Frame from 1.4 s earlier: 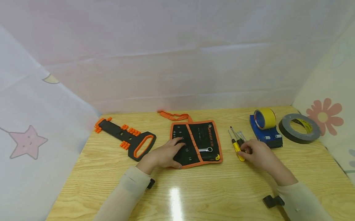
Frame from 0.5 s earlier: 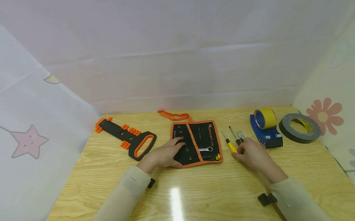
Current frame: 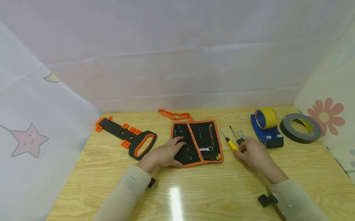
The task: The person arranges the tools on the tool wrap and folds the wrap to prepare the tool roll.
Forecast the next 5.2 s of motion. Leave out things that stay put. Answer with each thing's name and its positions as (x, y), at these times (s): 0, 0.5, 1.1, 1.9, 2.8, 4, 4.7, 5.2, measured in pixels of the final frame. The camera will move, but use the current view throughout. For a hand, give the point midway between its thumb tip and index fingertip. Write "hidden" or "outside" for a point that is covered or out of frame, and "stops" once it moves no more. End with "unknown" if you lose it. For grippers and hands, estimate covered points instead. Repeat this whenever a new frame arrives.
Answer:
yellow-handled screwdriver: (230, 144) (231, 139) (226, 139) (216, 142) (209, 141) (201, 141) (198, 142) (198, 142)
right hand: (232, 154) (233, 149) (229, 143) (219, 142) (213, 141) (206, 140) (203, 141) (202, 141)

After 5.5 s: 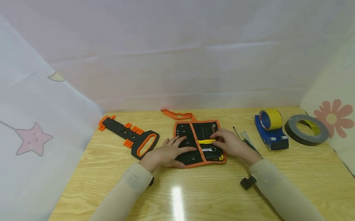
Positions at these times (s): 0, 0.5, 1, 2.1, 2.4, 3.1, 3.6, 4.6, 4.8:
black and yellow screwdriver: (239, 136) (239, 136) (239, 136) (242, 144) (245, 143) (241, 137) (235, 136) (223, 136) (221, 136)
right hand: (207, 141) (223, 143) (237, 147) (243, 153) (245, 151) (245, 142) (242, 138) (232, 133) (230, 133)

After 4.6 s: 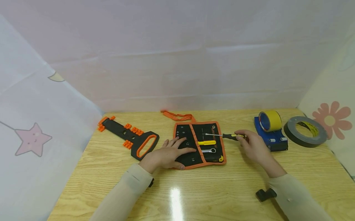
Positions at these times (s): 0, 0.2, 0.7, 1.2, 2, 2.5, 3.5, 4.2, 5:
black and yellow screwdriver: (225, 136) (223, 136) (219, 136) (217, 135) (217, 135) (216, 135) (207, 136) (201, 137) (200, 137)
right hand: (232, 134) (229, 134) (224, 133) (222, 133) (222, 133) (222, 134) (211, 135) (205, 135) (205, 135)

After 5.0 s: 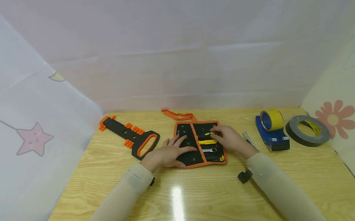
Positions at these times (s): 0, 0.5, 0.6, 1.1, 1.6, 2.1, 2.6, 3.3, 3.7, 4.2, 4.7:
thin black screwdriver: hidden hidden hidden hidden (249, 143) (249, 144) (246, 144) (246, 140) (243, 136) (231, 132) (223, 129)
right hand: (206, 134) (220, 135) (223, 136) (239, 141) (248, 149) (249, 152) (248, 152) (246, 147) (243, 141) (233, 134) (222, 130)

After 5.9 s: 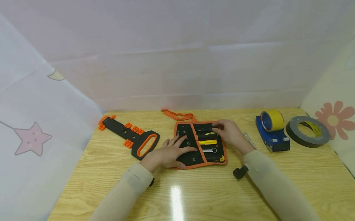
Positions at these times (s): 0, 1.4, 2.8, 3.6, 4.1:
thin black screwdriver: (209, 130) (198, 131) stops
right hand: (207, 128) (197, 130) (234, 136) (250, 145) (251, 150)

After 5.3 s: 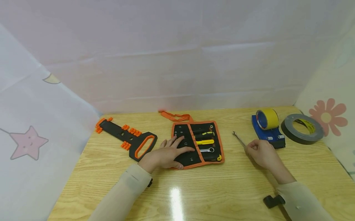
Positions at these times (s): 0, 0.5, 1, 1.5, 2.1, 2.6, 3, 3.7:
silver wrench: (243, 144) (240, 141) (233, 136) (222, 131) (213, 130) (206, 128) (205, 128) (203, 127)
right hand: (242, 149) (240, 144) (232, 138) (223, 133) (214, 131) (206, 129) (204, 128) (204, 125)

